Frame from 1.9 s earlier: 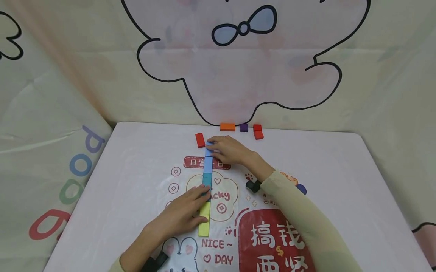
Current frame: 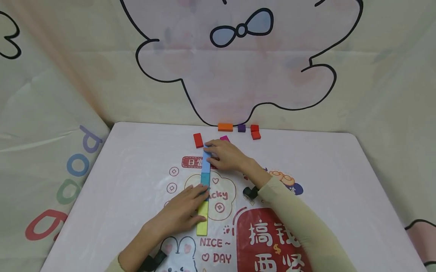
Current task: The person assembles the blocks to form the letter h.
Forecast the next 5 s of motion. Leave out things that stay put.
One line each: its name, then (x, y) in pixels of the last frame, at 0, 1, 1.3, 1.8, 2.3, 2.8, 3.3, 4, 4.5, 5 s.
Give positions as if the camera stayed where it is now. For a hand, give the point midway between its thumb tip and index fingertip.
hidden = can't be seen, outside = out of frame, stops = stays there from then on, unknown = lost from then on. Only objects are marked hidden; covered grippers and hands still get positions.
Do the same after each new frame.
red rectangular block: (198, 140) (198, 140) (198, 140) (198, 140) (198, 140) (198, 140) (198, 140) (199, 140) (202, 140) (211, 151)
right hand: (207, 156) (207, 156) (207, 155) (219, 145) (219, 145) (208, 143) (199, 141) (197, 142) (200, 142) (211, 152)

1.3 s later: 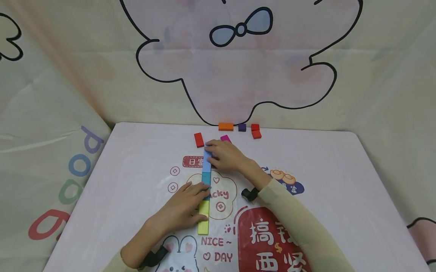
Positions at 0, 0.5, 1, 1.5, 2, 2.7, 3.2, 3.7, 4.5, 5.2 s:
red rectangular block: (199, 140) (199, 140) (199, 140) (199, 140) (199, 140) (199, 140) (202, 140) (212, 150) (239, 187) (252, 210)
right hand: (208, 155) (219, 144) (219, 144) (208, 142) (199, 140) (197, 141) (201, 141) (211, 151) (238, 190) (252, 212)

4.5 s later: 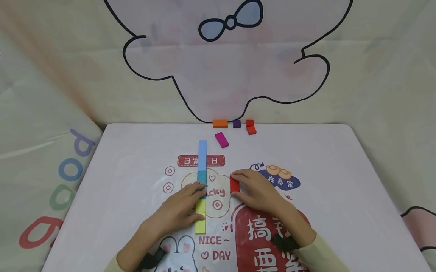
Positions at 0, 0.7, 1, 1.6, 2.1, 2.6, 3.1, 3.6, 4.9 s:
red rectangular block: (235, 184) (248, 207) (251, 214) (252, 219) stops
right hand: (234, 187) (248, 210) (250, 217) (251, 222) stops

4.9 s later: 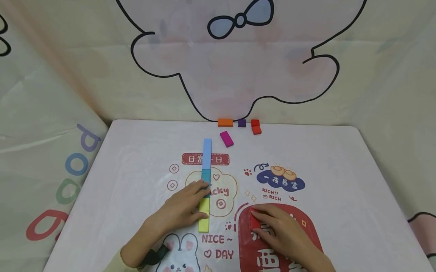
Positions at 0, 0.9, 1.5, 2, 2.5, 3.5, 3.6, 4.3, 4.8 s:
right hand: (254, 225) (255, 226) (255, 227) (255, 227) (255, 222) (247, 184) (246, 181) (233, 157) (226, 146)

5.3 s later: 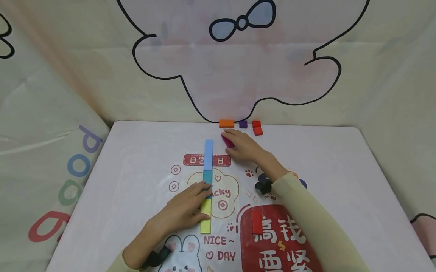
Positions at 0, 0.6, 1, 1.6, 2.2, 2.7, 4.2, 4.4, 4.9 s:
magenta block: (228, 141) (229, 142) (232, 143) (234, 153) (244, 172) (253, 187) (256, 199) stops
right hand: (226, 143) (228, 144) (231, 145) (236, 156) (245, 177) (255, 194) (257, 212) (257, 216) (257, 219)

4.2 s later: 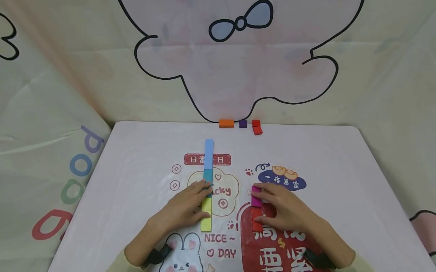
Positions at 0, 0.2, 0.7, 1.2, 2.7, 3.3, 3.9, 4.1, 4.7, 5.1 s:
right hand: (257, 209) (257, 213) (257, 216) (257, 216) (257, 217) (258, 210) (261, 193) (262, 186) (262, 165) (264, 155)

